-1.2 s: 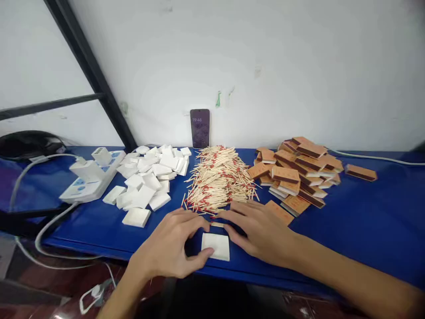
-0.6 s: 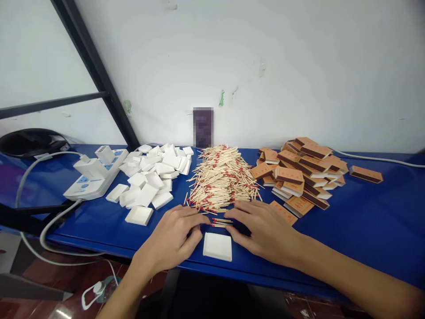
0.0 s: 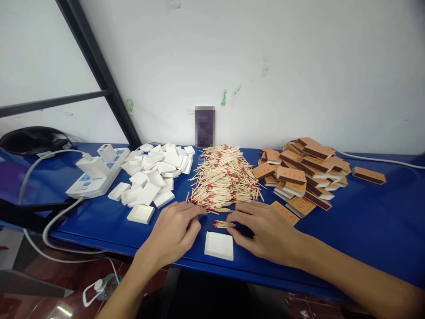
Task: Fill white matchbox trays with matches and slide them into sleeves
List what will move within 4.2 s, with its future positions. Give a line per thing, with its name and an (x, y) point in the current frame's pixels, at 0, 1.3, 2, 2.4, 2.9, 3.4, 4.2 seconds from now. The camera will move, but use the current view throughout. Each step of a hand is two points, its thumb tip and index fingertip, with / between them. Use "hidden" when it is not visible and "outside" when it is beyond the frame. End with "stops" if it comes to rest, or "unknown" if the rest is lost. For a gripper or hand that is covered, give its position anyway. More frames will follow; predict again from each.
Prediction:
left hand: (196, 216)/(208, 217) (206, 216)/(210, 217) (206, 212)/(206, 217) (215, 214)/(215, 219) (202, 215)/(206, 215) (200, 220)/(214, 218) (201, 220)/(218, 209)
right hand: (231, 225)/(230, 228) (232, 213)/(232, 218) (224, 211)/(223, 218) (232, 217)/(225, 220) (233, 223)/(219, 217) (232, 219)/(221, 215) (232, 220)/(223, 218)

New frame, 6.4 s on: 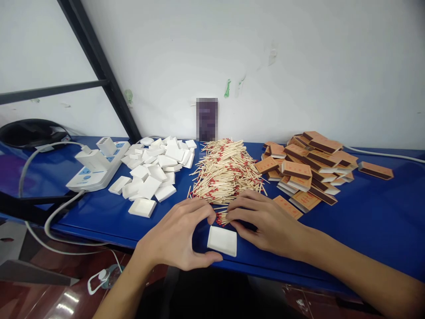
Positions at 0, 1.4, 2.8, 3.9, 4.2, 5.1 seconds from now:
small bunch of red-tipped matches: (225, 218) (229, 218) (231, 218) (221, 237) stops
left hand: (218, 256)/(211, 227) (218, 251)/(215, 231) (221, 254)/(215, 231) (225, 253)/(216, 236) (224, 252)/(219, 235) (223, 247)/(220, 234)
right hand: (234, 220)/(228, 226) (234, 218)/(227, 221) (238, 218)/(230, 223) (230, 239)/(223, 247) (234, 245)/(222, 252) (233, 240)/(234, 244)

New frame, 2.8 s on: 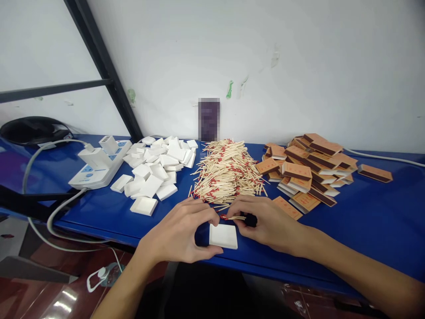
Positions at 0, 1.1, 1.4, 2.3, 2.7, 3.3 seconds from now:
small bunch of red-tipped matches: (231, 217) (222, 236) stops
right hand: (239, 218)/(230, 223) (230, 238)/(224, 246) (234, 244)/(222, 250) (234, 239)/(235, 243) (235, 229)/(232, 235) (235, 230)/(233, 237)

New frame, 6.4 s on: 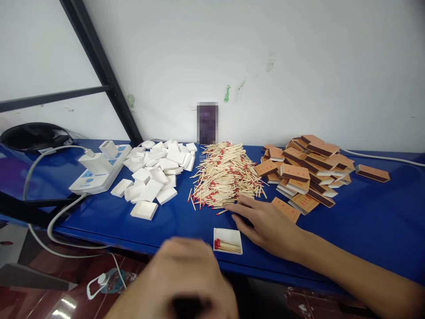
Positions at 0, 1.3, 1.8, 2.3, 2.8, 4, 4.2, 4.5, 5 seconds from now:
small bunch of red-tipped matches: (223, 211) (225, 214) (226, 216) (225, 217) (225, 216) (224, 216) (224, 216) (225, 217) (232, 223)
right hand: (235, 214)/(226, 214) (235, 214)/(226, 211) (235, 214)/(230, 218) (233, 216)/(223, 215) (234, 215)/(230, 217) (234, 215)/(223, 209) (234, 216)/(223, 212) (233, 216)/(228, 217) (242, 223)/(240, 227)

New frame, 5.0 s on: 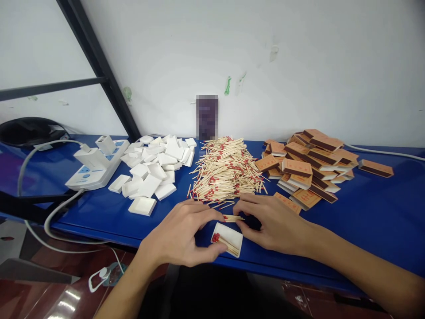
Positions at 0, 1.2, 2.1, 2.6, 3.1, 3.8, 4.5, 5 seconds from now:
left hand: (223, 244)/(225, 223) (206, 211)/(219, 205) (205, 211)/(216, 204) (206, 213)/(219, 207) (207, 211)/(217, 206) (209, 214)/(219, 206) (210, 215)/(220, 206) (210, 216)/(221, 209)
right hand: (241, 218)/(240, 222) (238, 209)/(228, 204) (238, 211)/(228, 209) (235, 214)/(225, 207) (236, 217)/(227, 214) (238, 213)/(229, 208) (237, 214)/(227, 209) (236, 215)/(225, 209)

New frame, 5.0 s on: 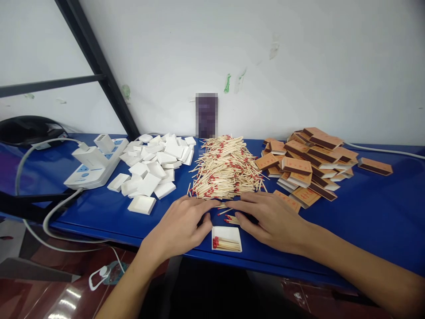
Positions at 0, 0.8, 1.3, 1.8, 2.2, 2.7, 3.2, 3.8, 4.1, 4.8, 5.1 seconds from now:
small bunch of red-tipped matches: (233, 220) (233, 220) (233, 220) (233, 220) (235, 220) (227, 211) (226, 211) (226, 213) stops
left hand: (209, 214)/(221, 208) (206, 211)/(215, 210) (206, 212)/(216, 211) (208, 217)/(222, 217) (206, 215)/(218, 211) (205, 213)/(216, 212) (208, 211)/(217, 206) (213, 212)/(220, 210) (207, 211)/(221, 205) (216, 213)/(221, 211) (222, 239)/(223, 209)
right hand: (235, 214)/(225, 207) (237, 213)/(226, 207) (237, 214)/(229, 213) (238, 211)/(227, 207) (244, 222)/(246, 224) (234, 212)/(232, 213) (234, 213)/(225, 205) (232, 214)/(227, 212) (234, 213)/(233, 214) (233, 212)/(229, 217) (235, 213)/(232, 218)

